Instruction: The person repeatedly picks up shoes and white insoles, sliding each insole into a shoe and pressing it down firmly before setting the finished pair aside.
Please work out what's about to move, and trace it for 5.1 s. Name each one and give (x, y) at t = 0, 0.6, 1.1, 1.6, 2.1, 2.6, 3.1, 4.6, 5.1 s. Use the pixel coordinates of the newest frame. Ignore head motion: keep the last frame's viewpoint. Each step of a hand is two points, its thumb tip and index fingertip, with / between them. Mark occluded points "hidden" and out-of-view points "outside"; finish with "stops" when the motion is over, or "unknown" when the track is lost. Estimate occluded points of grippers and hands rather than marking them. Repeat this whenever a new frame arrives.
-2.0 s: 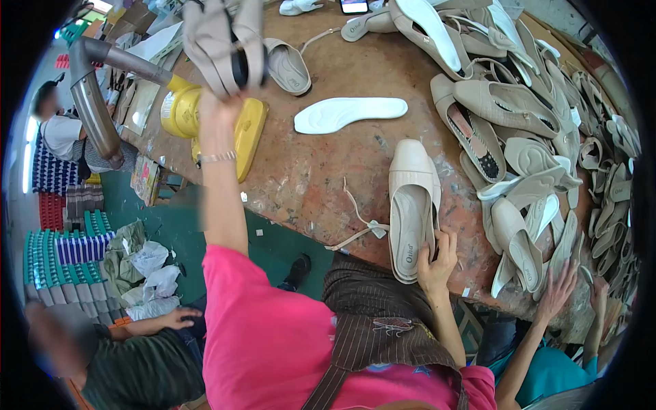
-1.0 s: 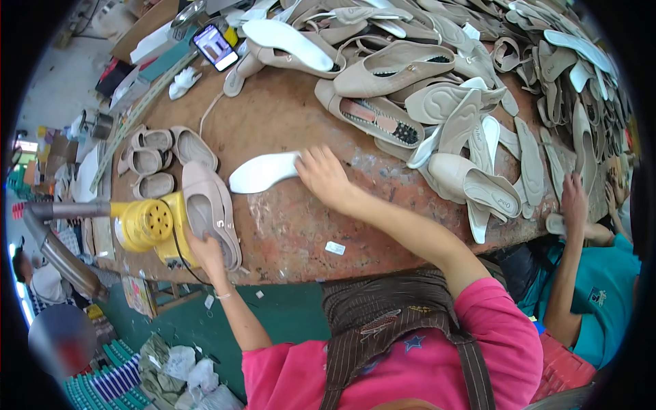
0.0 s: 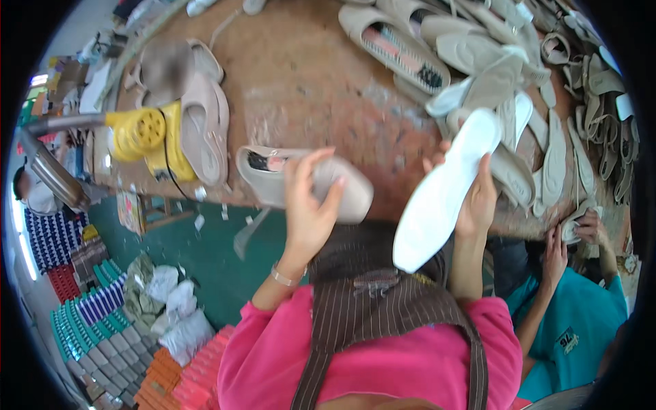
white and beige insole: (447, 191) (375, 183) (345, 180) (350, 179) (361, 148) (360, 144) (362, 132) (271, 142) (216, 96)
beige flat shoe with strap: (304, 182) (339, 174) (334, 175) (340, 176) (361, 151) (360, 142) (362, 139) (272, 128) (215, 86)
nested pair of beige flats with straps: (509, 174) (509, 174) (509, 174) (509, 174) (509, 174) (509, 174) (509, 174) (474, 128) (373, 138)
left hand: (338, 179)/(331, 151) (279, 185)/(264, 170) (288, 181)/(277, 171) (276, 170)/(277, 171) (339, 206)/(331, 213) (378, 232)/(375, 202) (377, 230)/(376, 199) (257, 143)/(260, 134) (178, 109)/(166, 94)
right hand: (491, 155)/(457, 127) (340, 190)/(328, 177) (303, 187)/(296, 177) (304, 197)/(290, 185) (364, 107)/(372, 88) (350, 157)/(342, 128) (349, 167)/(345, 136) (515, 145)/(515, 134) (404, 157)/(402, 153)

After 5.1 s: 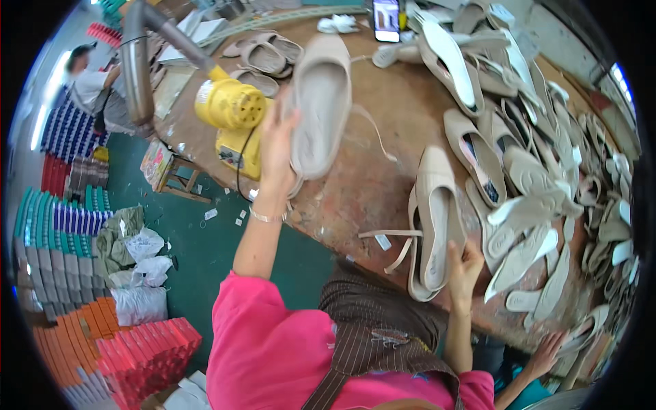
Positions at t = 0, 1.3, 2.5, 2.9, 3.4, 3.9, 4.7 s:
beige flat shoe with strap: (320, 108) (317, 76) stops
nested pair of beige flats with straps: (435, 220) (305, 147) (281, 136) stops
beige flat shoe with strap: (447, 74) (447, 74) (408, 160) (402, 157) (373, 166) (355, 190) (330, 193)
white and beige insole: (450, 61) (450, 61) (389, 145) (383, 133) (434, 161) (492, 256) (433, 189)
beige flat shoe with strap: hidden hidden (456, 108) (456, 108) (456, 108) (456, 108) (415, 130)
left hand: (300, 111)/(288, 90) (326, 190)/(303, 178) (391, 173)/(369, 159) (409, 176)/(385, 149) (336, 191)/(338, 164) (383, 183)/(376, 166) (409, 151)/(408, 152)
right hand: (451, 244)/(450, 241) (339, 169)/(337, 153) (413, 207)/(410, 197) (389, 153)/(405, 137) (452, 179)/(478, 151) (510, 273)/(500, 259) (441, 181)/(439, 178)

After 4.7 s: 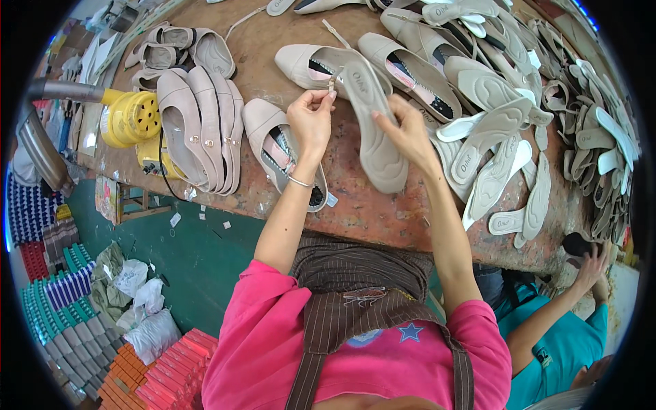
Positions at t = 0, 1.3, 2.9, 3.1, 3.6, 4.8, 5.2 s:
white and beige insole: (373, 125) (468, 211) (383, 207) (385, 197) (378, 217) (386, 185) (381, 189)
beige flat shoe with strap: (326, 70) (381, 172) (377, 207) (380, 206) (382, 183) (387, 180) (389, 176)
left hand: (332, 93)/(331, 94) (341, 156)/(357, 144) (323, 195)/(322, 196) (324, 200)/(321, 202) (384, 268)/(386, 243) (379, 260)/(382, 234) (382, 259)/(383, 228)
right hand: (375, 116)/(374, 113) (475, 201)/(463, 174) (367, 226)/(352, 211) (377, 217)/(364, 200) (386, 231)/(383, 214) (370, 180)/(379, 159) (368, 179)/(371, 170)

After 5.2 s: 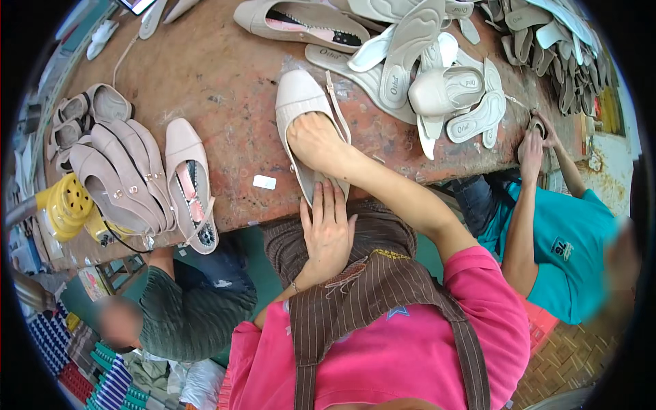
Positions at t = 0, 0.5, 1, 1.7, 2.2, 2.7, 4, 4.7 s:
beige flat shoe with strap: (191, 184) (191, 184) (191, 184) (285, 160) (287, 159) (288, 160) (305, 118) (307, 121)
beige flat shoe with strap: (311, 133) (143, 84) hidden hidden hidden hidden hidden hidden
white and beige insole: (410, 51) (410, 51) (412, 82) (414, 85) (296, 157) (285, 163) (310, 150) (306, 132)
left hand: (352, 217)/(337, 186) (164, 143)/(151, 141) (218, 180)/(202, 174) (297, 211)/(295, 196) (255, 194)/(230, 186) (245, 186)/(234, 184) (343, 193)/(325, 165) (337, 202)/(323, 174)
right hand: (301, 145)/(301, 135) (412, 63)/(392, 50) (428, 69)/(411, 58) (415, 72)/(390, 61) (291, 178)/(270, 172) (280, 181)/(262, 178) (324, 169)/(309, 137) (303, 132)/(290, 106)

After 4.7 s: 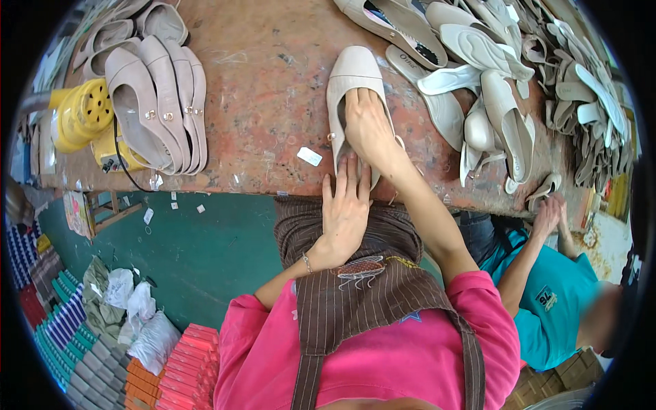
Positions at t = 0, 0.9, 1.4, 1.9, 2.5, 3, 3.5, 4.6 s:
beige flat shoe with strap: (359, 113) (349, 110) (159, 5) outside hidden hidden hidden hidden
beige flat shoe with strap: (393, 29) (393, 29) (393, 29) (382, 24) (268, 90) (336, 165) (333, 167) (337, 157)
white and beige insole: (427, 97) (427, 97) (418, 88) (400, 128) (435, 142) (466, 155) (349, 171) (342, 159)
left hand: (364, 199)/(361, 168) (371, 197)/(364, 157) (180, 38)/(162, 42) (393, 42)/(379, 31) (246, 115)/(276, 102) (309, 143)/(326, 123) (284, 176)/(262, 157) (277, 148)/(273, 149)
right hand: (355, 121)/(351, 92) (341, 105)/(342, 103) (420, 107)/(439, 92) (390, 134)/(415, 105) (439, 135)/(426, 107) (498, 141)/(464, 109) (330, 180)/(319, 165) (312, 166)/(288, 161)

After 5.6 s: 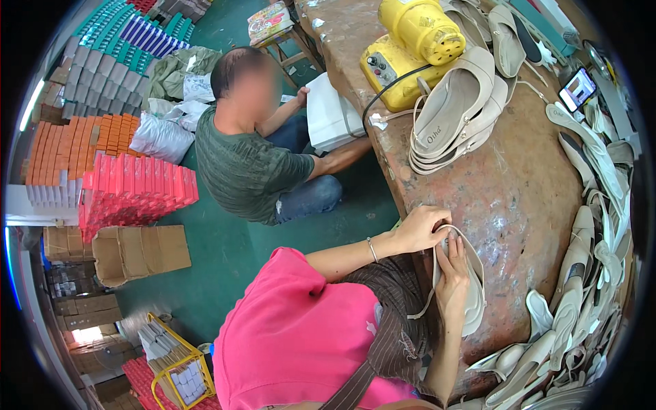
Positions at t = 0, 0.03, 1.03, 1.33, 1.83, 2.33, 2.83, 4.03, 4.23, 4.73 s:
beige flat shoe with strap: (459, 279) (460, 279) (455, 275) (486, 283) (482, 273) (481, 273) (478, 262) hidden hidden hidden
white and beige insole: (461, 283) (462, 283) (459, 279) (485, 284) (477, 279) (476, 278) hidden hidden hidden hidden
left hand: (449, 230)/(447, 224) (449, 230)/(446, 224) (437, 224)/(434, 223) (432, 284)/(422, 280) (417, 313)/(437, 298) (419, 311)/(439, 298) (422, 308)/(445, 294) (547, 183)/(553, 170) (545, 273)/(556, 256) (561, 286)/(554, 273)
right hand: (445, 265)/(440, 243) (445, 265)/(439, 243) (449, 282)/(450, 264) (517, 278)/(541, 275) (468, 279)/(495, 263) (460, 276)/(489, 261) (472, 255)/(474, 253) (533, 366)/(546, 359) (558, 341)/(573, 334) (556, 338)/(566, 337)

